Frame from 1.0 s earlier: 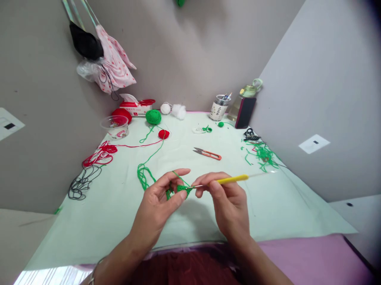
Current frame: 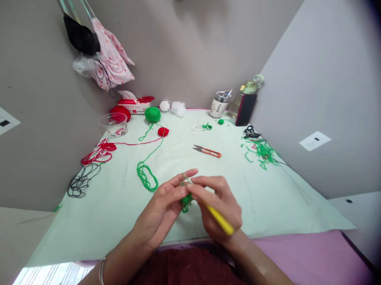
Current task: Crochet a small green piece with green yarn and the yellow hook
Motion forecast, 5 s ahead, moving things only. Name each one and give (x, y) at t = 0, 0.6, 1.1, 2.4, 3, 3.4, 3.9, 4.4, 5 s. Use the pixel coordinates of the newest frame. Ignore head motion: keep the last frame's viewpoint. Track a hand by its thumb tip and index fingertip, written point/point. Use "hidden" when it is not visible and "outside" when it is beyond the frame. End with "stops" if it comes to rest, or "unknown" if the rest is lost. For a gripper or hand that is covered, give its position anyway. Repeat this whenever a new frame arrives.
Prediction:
yellow-handled crochet hook: (218, 218) (231, 180) (229, 179) (240, 203) (229, 178) (235, 183) (239, 195) (229, 205) (228, 174)
small green crochet piece: (186, 199) (185, 192) (189, 195) (187, 195) (191, 193) (183, 190) (185, 190) (189, 191) (185, 191)
left hand: (191, 182)/(193, 168) (189, 185)/(191, 166) (194, 189)/(195, 177) (190, 185)/(188, 185) (192, 189)/(192, 166) (189, 188)/(188, 167) (191, 185)/(193, 168) (191, 184)/(196, 170) (189, 186)/(188, 170)
right hand: (198, 191)/(186, 189) (211, 179)/(203, 181) (207, 179)/(198, 182) (210, 191)/(200, 190) (211, 178)/(205, 182) (214, 182)/(203, 185) (210, 188)/(199, 188) (203, 189)/(197, 186) (211, 176)/(201, 182)

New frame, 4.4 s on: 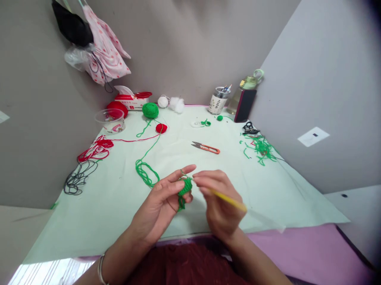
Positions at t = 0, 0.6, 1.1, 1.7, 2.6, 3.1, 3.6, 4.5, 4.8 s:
yellow-handled crochet hook: (227, 200) (226, 170) (221, 213) (228, 197) (226, 207) (228, 185) (223, 179) (237, 175) (213, 207)
left hand: (189, 179)/(194, 166) (187, 182)/(186, 165) (190, 182)/(188, 162) (189, 178)/(191, 165) (188, 184)/(183, 163) (193, 183)/(187, 161) (189, 177)/(188, 161) (188, 176)/(186, 157) (191, 175)/(186, 157)
right hand: (200, 184)/(194, 181) (210, 172)/(199, 177) (197, 190)/(185, 188) (201, 183)/(192, 180) (198, 193)/(184, 189) (198, 181)/(188, 183) (201, 175)/(192, 177) (211, 174)/(198, 177) (194, 182)/(182, 182)

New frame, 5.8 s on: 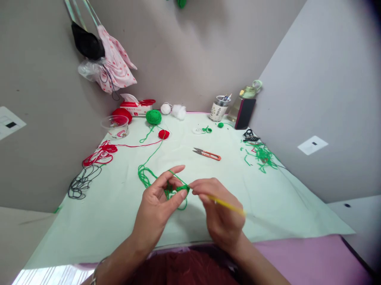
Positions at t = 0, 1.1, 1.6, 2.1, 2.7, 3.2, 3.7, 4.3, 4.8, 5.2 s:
yellow-handled crochet hook: (226, 205) (227, 188) (228, 182) (236, 193) (233, 183) (218, 175) (227, 185) (211, 226) (231, 185) (214, 214)
small green crochet piece: (183, 190) (188, 193) (184, 193) (184, 192) (184, 191) (187, 195) (183, 195) (186, 202) (182, 190) (184, 196)
left hand: (189, 187)/(184, 168) (191, 188)/(192, 175) (186, 190)/(188, 176) (188, 186)/(188, 170) (189, 184)/(189, 170) (187, 191)/(188, 175) (184, 189)/(187, 176) (189, 187)/(188, 170) stops
right hand: (201, 191)/(188, 192) (203, 183)/(194, 184) (210, 181)/(198, 187) (209, 188)/(198, 188) (208, 182)/(198, 183) (206, 174)/(198, 182) (207, 185)/(197, 189) (197, 196)/(185, 193) (211, 183)/(203, 186) (193, 192)/(184, 189)

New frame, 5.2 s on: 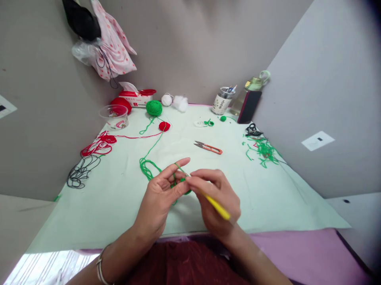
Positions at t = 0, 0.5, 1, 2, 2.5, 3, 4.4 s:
yellow-handled crochet hook: (217, 206) (226, 177) (231, 175) (230, 184) (226, 190) (227, 178) (235, 177)
right hand: (195, 184)/(185, 181) (203, 174)/(195, 176) (209, 174)/(199, 177) (205, 178)/(196, 180) (201, 179)/(193, 180) (207, 175)/(199, 176) (214, 176)/(202, 180)

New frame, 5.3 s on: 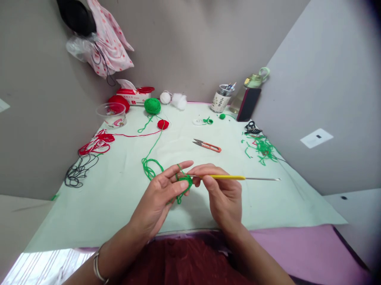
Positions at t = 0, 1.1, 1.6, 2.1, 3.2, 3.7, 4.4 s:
yellow-handled crochet hook: (226, 177) (230, 173) (220, 209) (233, 172) (214, 215) (227, 171) (232, 192)
left hand: (192, 178)/(192, 161) (187, 180)/(188, 164) (191, 179)/(189, 160) (188, 177)/(189, 164) (193, 177)/(193, 163) (190, 178)/(193, 166) (188, 181)/(192, 176)
right hand: (205, 173)/(195, 175) (208, 172)/(197, 175) (196, 187)/(184, 183) (213, 171)/(203, 174) (198, 185)/(188, 182) (207, 170)/(199, 172) (203, 185)/(192, 185)

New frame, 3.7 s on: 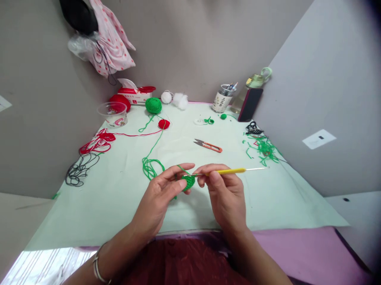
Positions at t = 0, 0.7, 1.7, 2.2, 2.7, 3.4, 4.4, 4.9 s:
yellow-handled crochet hook: (229, 172) (234, 193) (232, 179) (229, 181) (228, 167) (211, 223) (227, 176) (229, 184)
small green crochet piece: (188, 183) (182, 181) (187, 184) (185, 184) (187, 186) (187, 187) (190, 188) (202, 189)
left hand: (191, 178)/(195, 166) (190, 181)/(193, 176) (196, 181)/(194, 158) (195, 183)/(198, 167) (189, 181)/(193, 166) (192, 181)/(190, 161) (197, 183)/(192, 158) (199, 185)/(195, 160)
right hand: (209, 170)/(201, 172) (205, 185)/(193, 185) (210, 176)/(199, 179) (206, 177)/(198, 177) (214, 167)/(205, 174) (197, 190)/(184, 189) (206, 174)/(197, 175) (205, 176)/(203, 176)

